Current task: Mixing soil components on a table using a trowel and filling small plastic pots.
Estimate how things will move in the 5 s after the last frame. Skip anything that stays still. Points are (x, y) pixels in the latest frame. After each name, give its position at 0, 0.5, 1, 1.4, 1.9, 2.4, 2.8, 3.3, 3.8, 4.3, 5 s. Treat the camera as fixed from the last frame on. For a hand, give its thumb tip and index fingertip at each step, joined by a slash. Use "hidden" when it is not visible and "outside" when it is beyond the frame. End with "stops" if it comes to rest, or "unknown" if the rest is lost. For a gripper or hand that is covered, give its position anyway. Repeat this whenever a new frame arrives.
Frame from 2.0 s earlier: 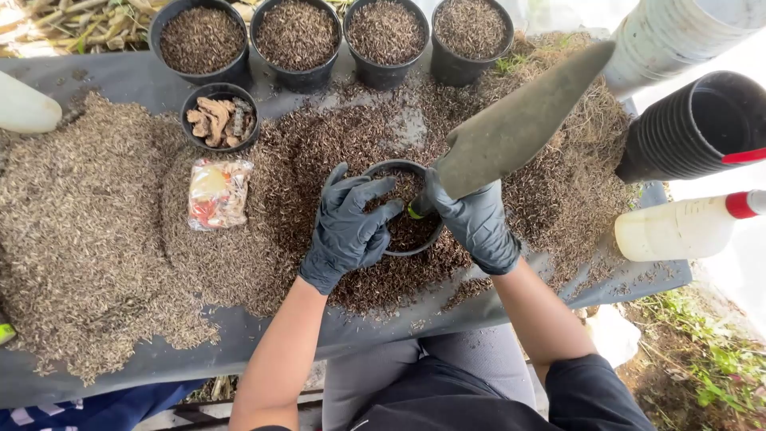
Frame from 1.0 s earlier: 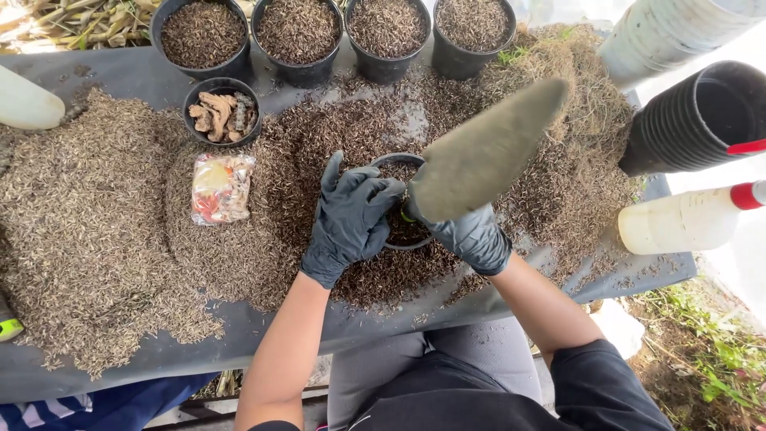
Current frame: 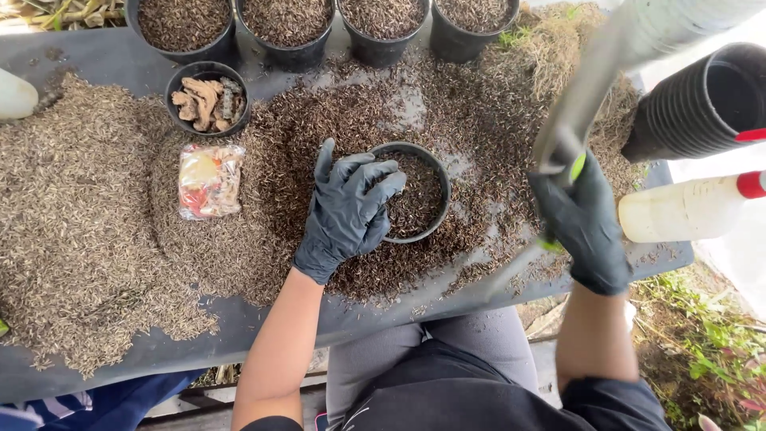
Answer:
metal trowel with black and green handle: (569, 138) (542, 262) (449, 270) (577, 238) (511, 199) (520, 239) (539, 207) (496, 122) (434, 117) (478, 145) (502, 211)
left hand: (390, 208)/(409, 177) (375, 206)/(385, 167) (358, 215)/(369, 165) (361, 215)/(369, 177) (362, 190)/(369, 140) (404, 210)/(384, 141) (379, 180)/(379, 140) (330, 153)/(337, 119) (330, 159)/(319, 127) (338, 184)/(362, 126) (352, 185)/(372, 139)
right hand: (524, 170)/(543, 151) (556, 273)/(556, 252) (460, 279)/(443, 265) (607, 266)/(615, 259) (518, 216)/(535, 193) (532, 254)/(530, 237) (553, 234)/(567, 209) (512, 140)/(515, 123) (465, 127)/(458, 117) (497, 168)/(498, 142) (523, 236)/(521, 219)

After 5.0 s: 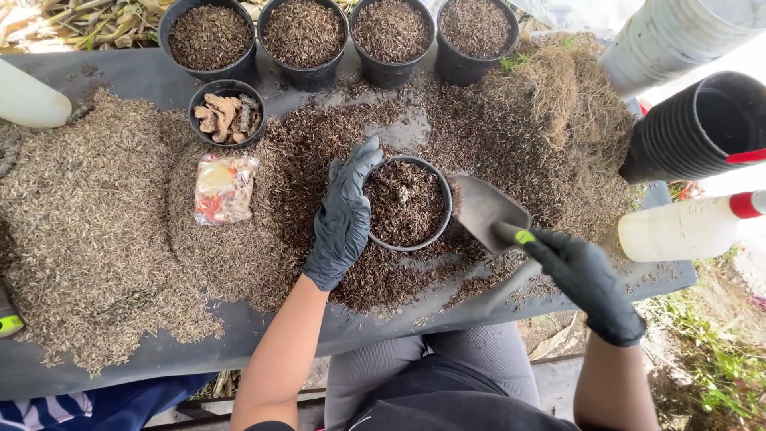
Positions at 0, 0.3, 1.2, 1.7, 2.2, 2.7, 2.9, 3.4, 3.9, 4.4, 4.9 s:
metal trowel with black and green handle: (505, 225) (533, 179) (521, 252) (550, 221) (521, 154) (486, 212) (521, 206) (506, 212) (574, 147) (511, 82) (543, 144)
left hand: (361, 193)/(382, 152) (341, 191)/(360, 143) (408, 208)/(400, 152) (375, 208)/(388, 151) (391, 228)/(398, 157) (398, 245)/(392, 161) (404, 230)/(403, 169) (449, 241)/(413, 195) (430, 251)/(402, 159) (436, 233)/(397, 157) (429, 235)/(417, 172)
right hand: (525, 250)/(523, 233) (552, 203)/(561, 182) (547, 266)/(541, 252) (569, 249)/(589, 225) (521, 173)/(539, 170) (506, 227)/(500, 217) (535, 244)/(541, 214) (522, 257)/(528, 235) (539, 174)/(517, 180) (462, 118)/(456, 117) (476, 159)/(471, 164)

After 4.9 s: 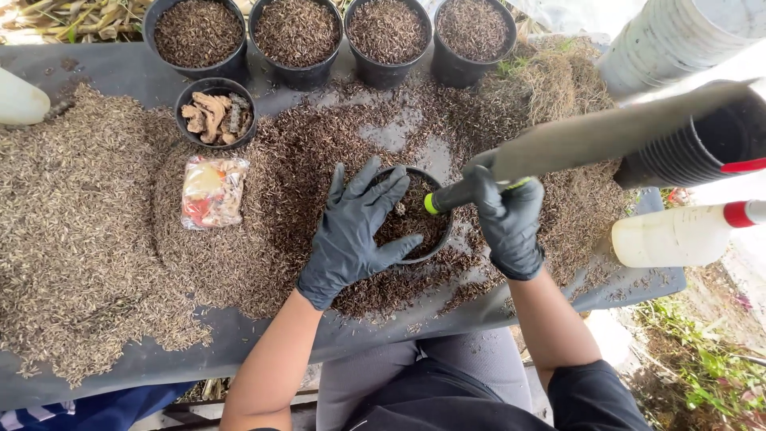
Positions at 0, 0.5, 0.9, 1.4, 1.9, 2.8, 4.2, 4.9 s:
metal trowel with black and green handle: (539, 151) (539, 186) (538, 155) (519, 132) (440, 79) (341, 122) (553, 182) (543, 165)
left hand: (422, 243)/(410, 178) (408, 224)/(412, 185) (404, 228)/(399, 178) (384, 232)/(368, 177) (356, 221)/(324, 175) (318, 233)/(344, 193) (415, 247)/(382, 191) (429, 247)/(405, 193)
right hand: (470, 166)/(465, 171) (493, 179)/(495, 175) (472, 167)/(477, 168) (476, 148)/(481, 145) (396, 124)/(401, 131) (342, 201)/(355, 173) (471, 179)/(483, 176) (466, 179)/(477, 172)

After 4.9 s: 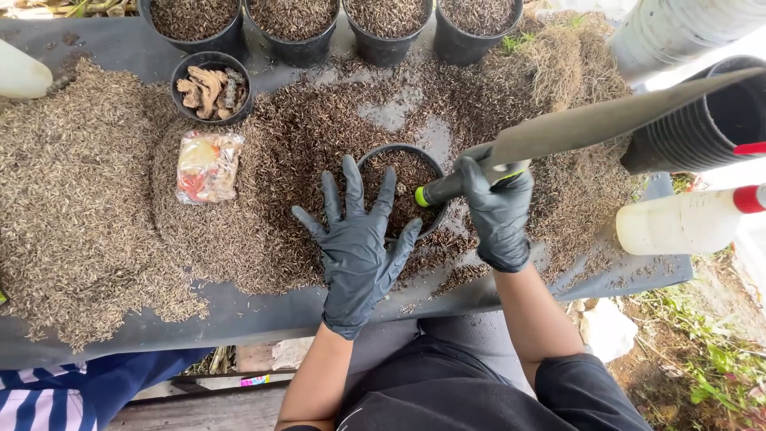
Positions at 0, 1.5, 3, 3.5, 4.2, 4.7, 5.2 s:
metal trowel with black and green handle: (539, 141) (462, 182) stops
small black plastic pot: (399, 193) outside outside outside stops
white spray bottle with red trigger: (686, 221) (686, 221) (686, 221) (686, 221) (675, 210) (522, 192) (397, 145)
left hand: (418, 223)/(395, 167) (246, 17)/outside (245, 29)/outside (238, 38)/outside (374, 204)/(379, 213) (483, 285)/(472, 174) (408, 235)/(387, 142)
right hand: (458, 155)/(470, 148) (244, 35)/outside unknown

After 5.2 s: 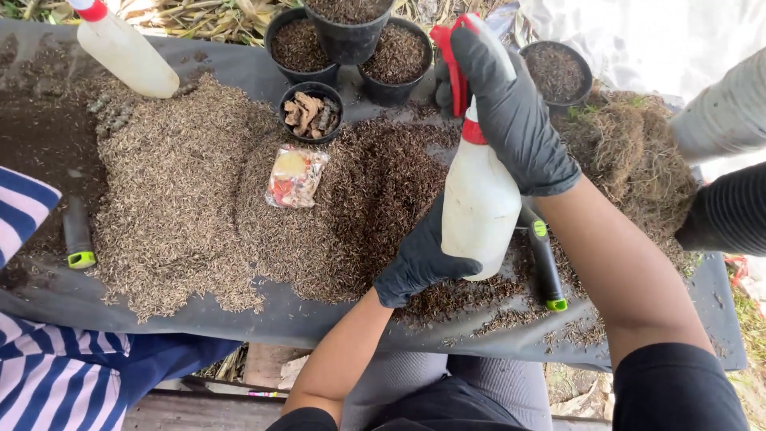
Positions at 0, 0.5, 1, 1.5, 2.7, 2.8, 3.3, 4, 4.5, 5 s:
white spray bottle with red trigger: (481, 186) (499, 194) (513, 188) (502, 194) (505, 203) (505, 203) (506, 209) (511, 209) (508, 205) (509, 221)
left hand: (479, 265)/(464, 182) (486, 267)/(478, 194) (468, 230)/(479, 198) (463, 229)/(483, 213) (468, 233)/(490, 218) (467, 233)/(486, 217) (467, 241)/(485, 226) (471, 238)/(492, 224) (469, 233)/(489, 214) (475, 250)/(496, 231)
right hand: (456, 37)/(422, 81) (475, 46)/(477, 98) (514, 43)/(493, 88) (476, 57)/(459, 97) (485, 65)/(470, 110) (484, 70)/(476, 113) (475, 66)/(474, 111) (492, 74)/(490, 115) (493, 74)/(486, 116) (472, 100)/(468, 124)

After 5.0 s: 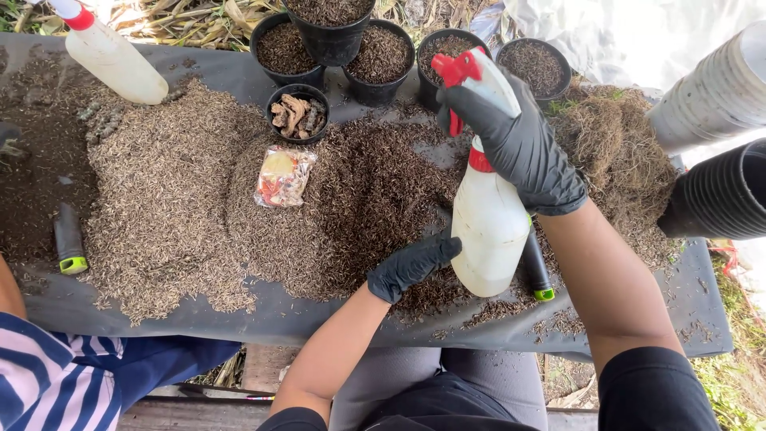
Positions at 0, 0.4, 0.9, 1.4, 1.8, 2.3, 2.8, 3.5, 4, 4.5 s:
metal trowel with black and green handle: (536, 257) (536, 257) (536, 257) (536, 257) (536, 257) (536, 257) (540, 225) (497, 161) (436, 118) (398, 147)
white spray bottle with red trigger: (488, 210) (497, 217) (519, 229) (693, 304) (717, 298) (717, 291) stops
left hand: (460, 241)/(482, 224) (468, 248)/(489, 235) (489, 258)/(505, 246) (484, 287)/(522, 277) (458, 328)/(491, 305) (443, 269)/(475, 242) (406, 273)/(391, 235) (427, 273)/(397, 229) stops
right hand: (444, 92)/(443, 117) (463, 96)/(466, 122) (518, 112)/(502, 124) outside (728, 320)/(764, 328) outside (511, 245)/(532, 239) (505, 203)/(502, 184) (454, 164)/(457, 149) (487, 184)/(454, 187)

